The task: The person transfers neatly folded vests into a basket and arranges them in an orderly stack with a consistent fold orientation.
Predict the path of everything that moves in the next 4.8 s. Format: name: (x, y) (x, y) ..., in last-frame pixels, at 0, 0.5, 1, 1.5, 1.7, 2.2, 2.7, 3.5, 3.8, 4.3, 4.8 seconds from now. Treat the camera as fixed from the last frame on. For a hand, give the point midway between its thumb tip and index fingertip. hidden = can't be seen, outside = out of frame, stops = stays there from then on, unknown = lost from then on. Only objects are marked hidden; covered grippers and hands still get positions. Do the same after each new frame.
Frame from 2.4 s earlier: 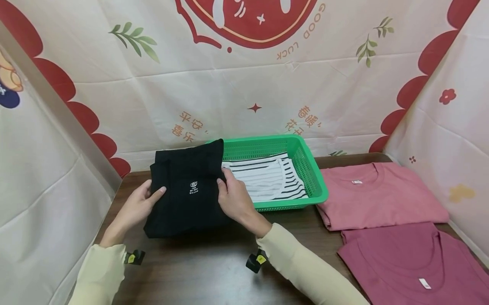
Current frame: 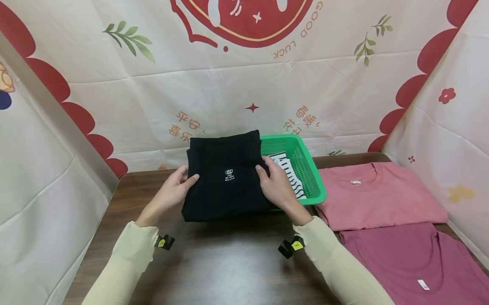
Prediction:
black folded vest with white logo: (225, 176) (231, 176) (238, 174) (244, 173) (246, 172) (247, 172) (250, 169) (252, 171) stops
left hand: (206, 172) (215, 175) (220, 171) (226, 170) (228, 170) (228, 168) (232, 167) (233, 167) (234, 168) (235, 170) (236, 172)
right hand: (265, 160) (270, 158) (276, 157) (281, 155) (282, 154) unknown

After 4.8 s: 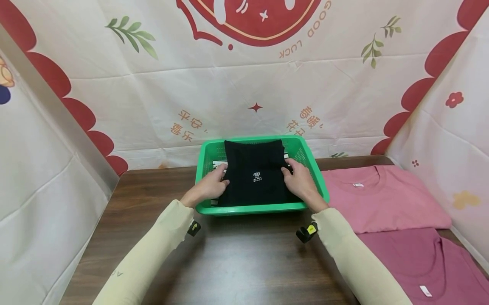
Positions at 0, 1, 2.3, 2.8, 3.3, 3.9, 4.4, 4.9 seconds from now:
left hand: (238, 172) (238, 175) (237, 177) (238, 181) (239, 186) (243, 191) (247, 191) (251, 194)
right hand: (290, 163) (291, 165) (289, 169) (287, 169) (286, 176) stops

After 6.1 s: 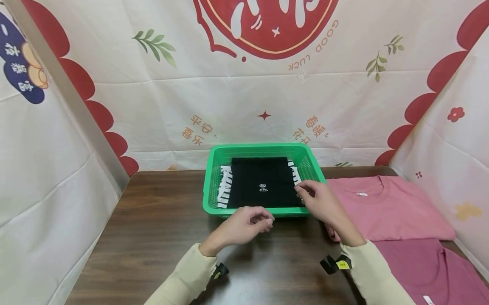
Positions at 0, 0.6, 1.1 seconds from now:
left hand: (281, 223) (291, 239) (304, 248)
right hand: (302, 189) (323, 194) (346, 203)

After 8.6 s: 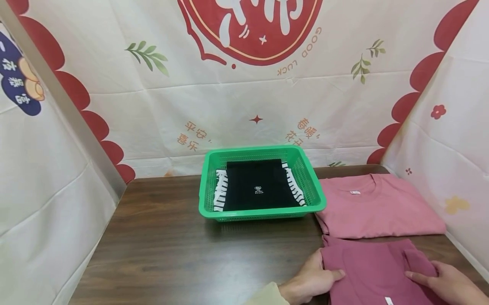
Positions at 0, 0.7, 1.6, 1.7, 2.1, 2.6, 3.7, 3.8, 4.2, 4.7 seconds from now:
dark mauve folded vest: (378, 278) (368, 270) (358, 256) (357, 254) (352, 250) (343, 239) (307, 216) (304, 215) (296, 208) (286, 204)
left hand: (351, 266) (337, 255) (324, 239) (322, 237) (316, 232) (306, 223) (271, 202) (268, 200) (260, 193) (251, 189)
right hand: (422, 272) (413, 256) (405, 235) (403, 233) (396, 228) (385, 220) (356, 205) (353, 203) (345, 195) (333, 188)

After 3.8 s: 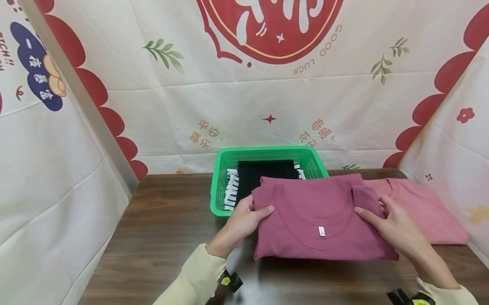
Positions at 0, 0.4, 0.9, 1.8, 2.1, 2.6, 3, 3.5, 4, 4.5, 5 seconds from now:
dark mauve folded vest: (318, 219) (310, 212) (299, 207) (285, 194) (283, 193) (279, 190) (278, 187) (275, 183) (273, 181) stops
left hand: (281, 202) (272, 194) (263, 190) (250, 182) (248, 181) (246, 178) (245, 175) (244, 171) (243, 169) stops
right hand: (370, 208) (361, 199) (349, 192) (334, 179) (331, 178) (326, 175) (323, 174) (320, 170) (316, 167) stops

